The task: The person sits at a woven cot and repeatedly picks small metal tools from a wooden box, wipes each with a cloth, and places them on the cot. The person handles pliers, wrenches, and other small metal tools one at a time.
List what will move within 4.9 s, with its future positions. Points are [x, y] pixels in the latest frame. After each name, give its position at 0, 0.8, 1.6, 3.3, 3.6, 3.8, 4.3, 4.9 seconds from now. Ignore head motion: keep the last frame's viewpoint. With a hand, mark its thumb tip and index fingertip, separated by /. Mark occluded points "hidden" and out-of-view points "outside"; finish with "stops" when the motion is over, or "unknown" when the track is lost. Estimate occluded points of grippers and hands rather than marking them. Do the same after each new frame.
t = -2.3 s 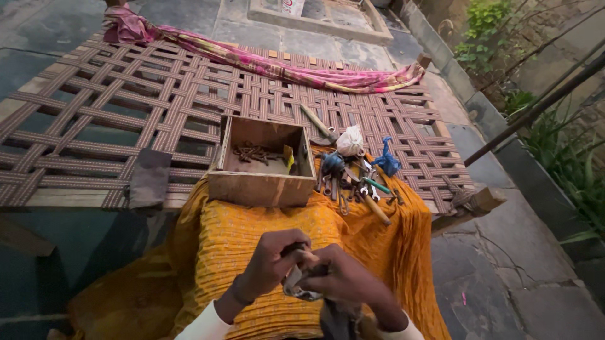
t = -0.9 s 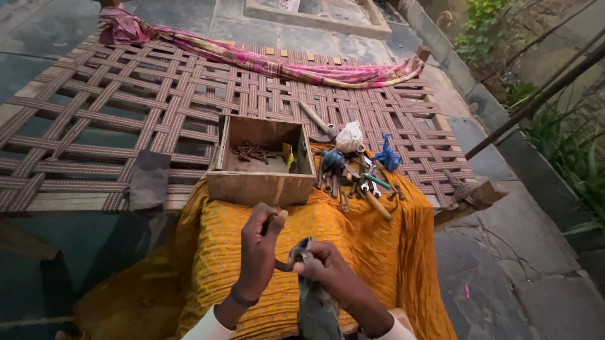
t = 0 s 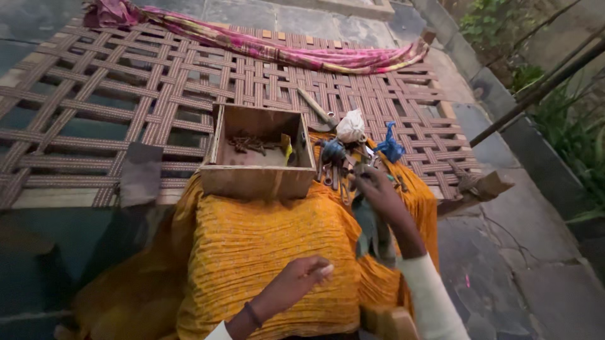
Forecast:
grey cloth rag: [369, 229] [330, 177] [328, 158] [298, 137] [299, 132] [297, 131] [297, 131] [318, 166]
left hand: [328, 267]/[333, 270] [304, 265]/[303, 269] [292, 255]/[290, 260] unknown
right hand: [351, 179]/[349, 177] [324, 159]/[326, 154] [313, 124]/[318, 120] [258, 143]/[249, 138] [259, 139]/[251, 131] [257, 134]/[248, 124] [273, 112]/[273, 101] [332, 157]/[337, 153]

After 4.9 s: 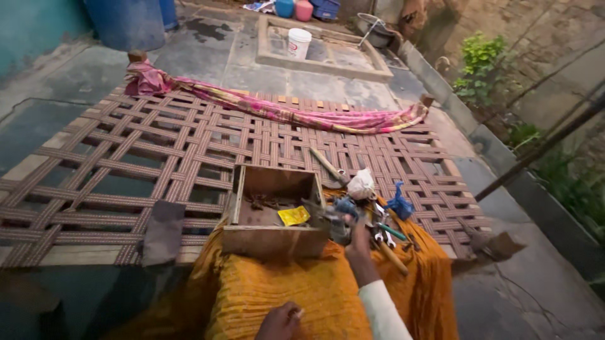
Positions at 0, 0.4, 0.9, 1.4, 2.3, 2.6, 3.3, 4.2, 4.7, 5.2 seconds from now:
grey cloth rag: [333, 221] [307, 269] [285, 295] [316, 300] [314, 298] [317, 290] [323, 292] [313, 309] [321, 302] [322, 302]
thin metal rod with loop end: [317, 208] [295, 246] [256, 264] [306, 287] [312, 285] [307, 303] [313, 301] [323, 281] [328, 287] [329, 289]
left hand: [300, 310]/[299, 314] [290, 296]/[290, 304] [260, 276]/[264, 273] [286, 306]/[289, 298] [297, 300]/[303, 320] [302, 301]/[309, 319] [308, 298]/[310, 319] [308, 299]/[306, 315] [309, 310]/[312, 305] [311, 313]/[312, 314]
right hand: [347, 212]/[351, 208] [326, 270]/[324, 265] [299, 289]/[291, 282] [328, 273]/[329, 268] [330, 273]/[317, 275] [339, 277]/[316, 275] [335, 274]/[325, 279] [331, 278]/[318, 284] [342, 277]/[325, 278] [346, 277]/[328, 281]

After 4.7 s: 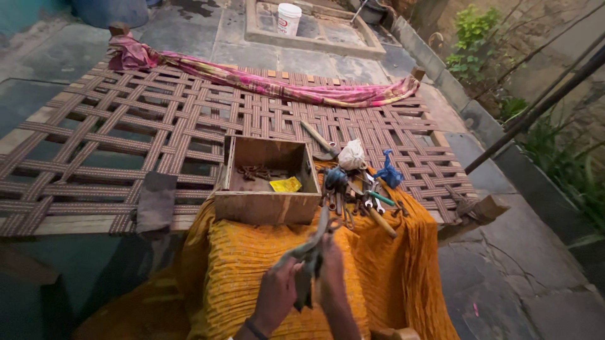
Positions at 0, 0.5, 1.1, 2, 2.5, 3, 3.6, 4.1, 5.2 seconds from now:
grey cloth rag: [307, 260] [308, 259] [307, 261] [306, 258] [307, 256] [304, 263] [279, 291] [276, 296] [284, 304]
thin metal rod with loop end: [314, 246] [315, 248] [317, 244] [314, 241] [312, 251] [304, 249] [277, 259] [265, 258] [265, 257]
left hand: [295, 267]/[299, 263] [298, 269]/[299, 271] [298, 271]/[299, 268] [298, 271]/[300, 267] [298, 268]/[299, 269] [290, 268]/[293, 265] [273, 247]/[273, 248] [264, 238]/[264, 246] [260, 234]/[260, 244]
right hand: [327, 236]/[311, 239] [331, 236]/[314, 241] [325, 245]/[310, 248] [324, 240]/[311, 247] [325, 237]/[313, 243] [316, 239]/[305, 245] [281, 261]/[275, 272] [279, 270]/[273, 281] [281, 266]/[275, 275]

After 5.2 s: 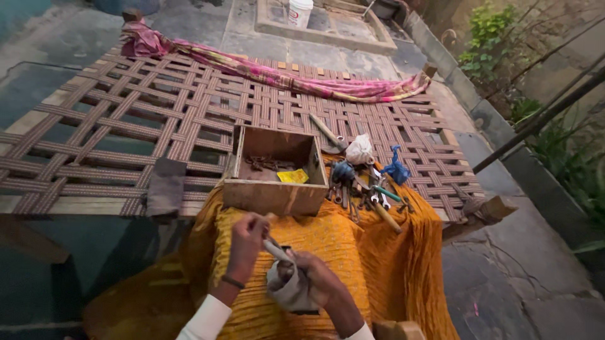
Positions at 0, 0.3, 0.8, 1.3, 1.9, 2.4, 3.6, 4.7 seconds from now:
grey cloth rag: [289, 286] [287, 291] [289, 284] [319, 261] [320, 247] [324, 245] [322, 238] [317, 248]
thin metal rod with loop end: [271, 240] [262, 236] [271, 231] [309, 228] [313, 239] [316, 231] [315, 249] [319, 253]
left hand: [267, 217]/[267, 227] [255, 208]/[253, 219] [258, 208]/[258, 219] [290, 241]/[290, 245] [310, 255]/[313, 258] [302, 249]/[312, 255] [314, 262]/[314, 271] [313, 268]/[310, 265]
right hand: [287, 250]/[281, 258] [288, 253]/[282, 262] [296, 244]/[289, 254] [342, 208]/[332, 219] [324, 222]/[322, 219] [329, 225]/[322, 207] [329, 241]/[331, 224] [331, 241]/[330, 229]

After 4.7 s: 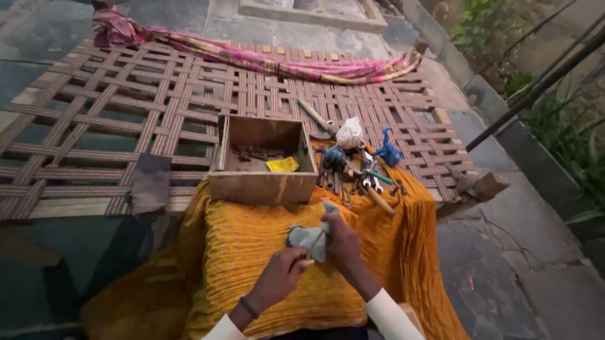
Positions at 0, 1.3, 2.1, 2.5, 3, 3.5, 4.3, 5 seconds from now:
grey cloth rag: [311, 240] [319, 265] [319, 262] [302, 272] [298, 286] [291, 280] [292, 290] [298, 319]
thin metal rod with loop end: [313, 246] [313, 242] [315, 240] [315, 221] [279, 233] [245, 231] [263, 239] [275, 247]
left hand: [306, 261]/[303, 258] [304, 248]/[310, 259] [307, 254]/[306, 255] [297, 245]/[299, 244] [277, 224]/[284, 228] [240, 206]/[242, 210] [251, 209]/[256, 216] [269, 208]/[269, 220]
right hand: [325, 232]/[323, 220] [330, 222]/[317, 223] [331, 224]/[321, 225] [308, 238]/[301, 247] [284, 257]/[281, 270] [288, 263]/[286, 259] [287, 270]/[285, 261] [292, 270]/[286, 279]

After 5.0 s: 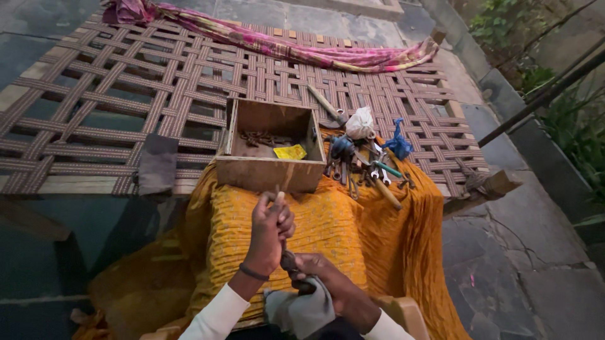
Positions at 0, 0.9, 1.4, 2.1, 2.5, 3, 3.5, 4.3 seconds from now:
grey cloth rag: [302, 308] [305, 271] [318, 312] [315, 255] [299, 298] [312, 304] [328, 301] [357, 246]
thin metal rod with loop end: [282, 236] [281, 240] [323, 261] [292, 244] [287, 238] [295, 231] [302, 224] [352, 175]
left hand: [278, 197]/[277, 208] [276, 194]/[278, 207] [333, 253]/[333, 247] [293, 199]/[297, 210] [285, 200]/[290, 207] [328, 267]/[342, 261] [339, 276]/[334, 266] [330, 200]/[326, 174]
right hand: [298, 260]/[291, 268] [302, 277]/[289, 266] [305, 271]/[306, 270] [308, 278]/[292, 268] [295, 268]/[286, 262] [321, 253]/[314, 257] [327, 246]/[318, 256] [359, 195]/[352, 201]

